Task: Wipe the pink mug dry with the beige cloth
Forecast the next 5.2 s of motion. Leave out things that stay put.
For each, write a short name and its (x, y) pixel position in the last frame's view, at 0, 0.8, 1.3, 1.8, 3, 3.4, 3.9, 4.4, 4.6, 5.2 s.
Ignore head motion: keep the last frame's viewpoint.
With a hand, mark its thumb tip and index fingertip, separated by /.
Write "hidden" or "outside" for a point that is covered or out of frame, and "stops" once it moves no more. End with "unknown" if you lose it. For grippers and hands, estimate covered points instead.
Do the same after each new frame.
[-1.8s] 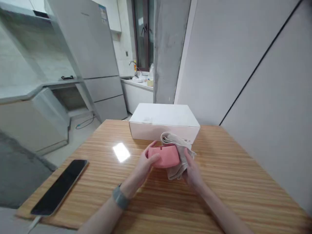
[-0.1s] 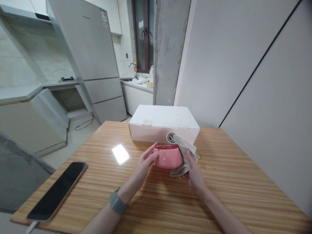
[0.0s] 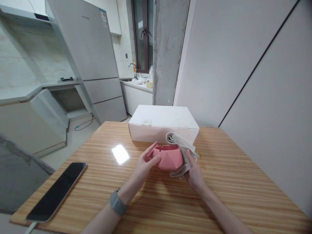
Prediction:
pink faceted mug: (168, 157) (164, 154) (166, 168) (157, 154) (168, 153) (164, 155) (164, 156) (164, 158) (161, 156) (165, 157)
beige cloth: (185, 155) (182, 154) (182, 154) (174, 159) (181, 156) (180, 154) (180, 155) (179, 154) stops
left hand: (160, 155)/(157, 142) (153, 148)/(160, 148) (154, 155)/(172, 166) (145, 144)/(162, 150) (160, 154)/(155, 143) (164, 163)/(157, 142) (158, 152)/(157, 143) (166, 166)/(157, 144) (167, 166)/(154, 141) (159, 155)/(161, 149)
right hand: (186, 148)/(177, 145) (188, 151)/(182, 149) (184, 151)/(173, 148) (178, 154)/(168, 151) (182, 147)/(171, 147) (182, 147)/(171, 145) (182, 147)/(173, 144) (181, 148)/(171, 145) stops

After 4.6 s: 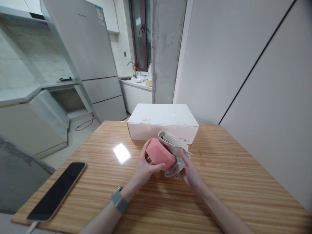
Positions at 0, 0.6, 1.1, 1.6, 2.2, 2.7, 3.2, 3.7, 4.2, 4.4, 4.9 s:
left hand: (166, 165)/(153, 140) (158, 154)/(160, 148) (163, 156)/(155, 146) (153, 147)/(153, 142) (163, 156)/(155, 141) (155, 149)/(153, 139) (162, 155)/(156, 144) (156, 150)/(155, 141) (161, 153)/(156, 142) (167, 162)/(155, 140) (147, 145)/(158, 145)
right hand: (180, 147)/(170, 143) (179, 147)/(171, 142) (178, 147)/(169, 147) (185, 145)/(175, 142) (180, 147)/(172, 145) (182, 147)/(173, 144) (181, 147)/(172, 145) (181, 147)/(173, 145) (181, 147)/(173, 146) (181, 148)/(174, 146) (187, 144)/(179, 142)

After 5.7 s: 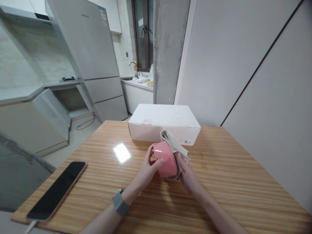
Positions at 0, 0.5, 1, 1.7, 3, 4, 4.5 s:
pink faceted mug: (165, 159) (164, 159) (163, 159) (162, 158) (165, 159) (165, 156) (160, 153)
left hand: (164, 158)/(159, 145) (166, 160)/(158, 145) (161, 153)/(159, 149) (166, 158)/(157, 145) (175, 173)/(157, 141) (171, 169)/(156, 143) (164, 157)/(148, 142)
right hand: (178, 151)/(168, 149) (177, 152)/(168, 149) (175, 153)/(166, 149) (178, 151)/(167, 149) (180, 146)/(169, 146) (184, 145)/(172, 144) (183, 148)/(170, 145)

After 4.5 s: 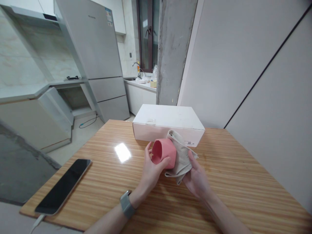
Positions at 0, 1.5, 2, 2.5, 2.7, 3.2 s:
pink faceted mug: (164, 153) (202, 166) (230, 168) (225, 167) stops
beige cloth: (182, 157) (252, 216) (252, 216) (258, 226) stops
left hand: (168, 158)/(152, 142) (213, 182)/(191, 142) (252, 184)/(225, 144) (239, 182)/(221, 147) (224, 181)/(220, 164) (153, 197)/(142, 212)
right hand: (187, 149)/(175, 146) (249, 205)/(246, 183) (250, 192)/(251, 179) (233, 194)/(228, 180) (225, 192)/(218, 184) (188, 208)/(196, 228)

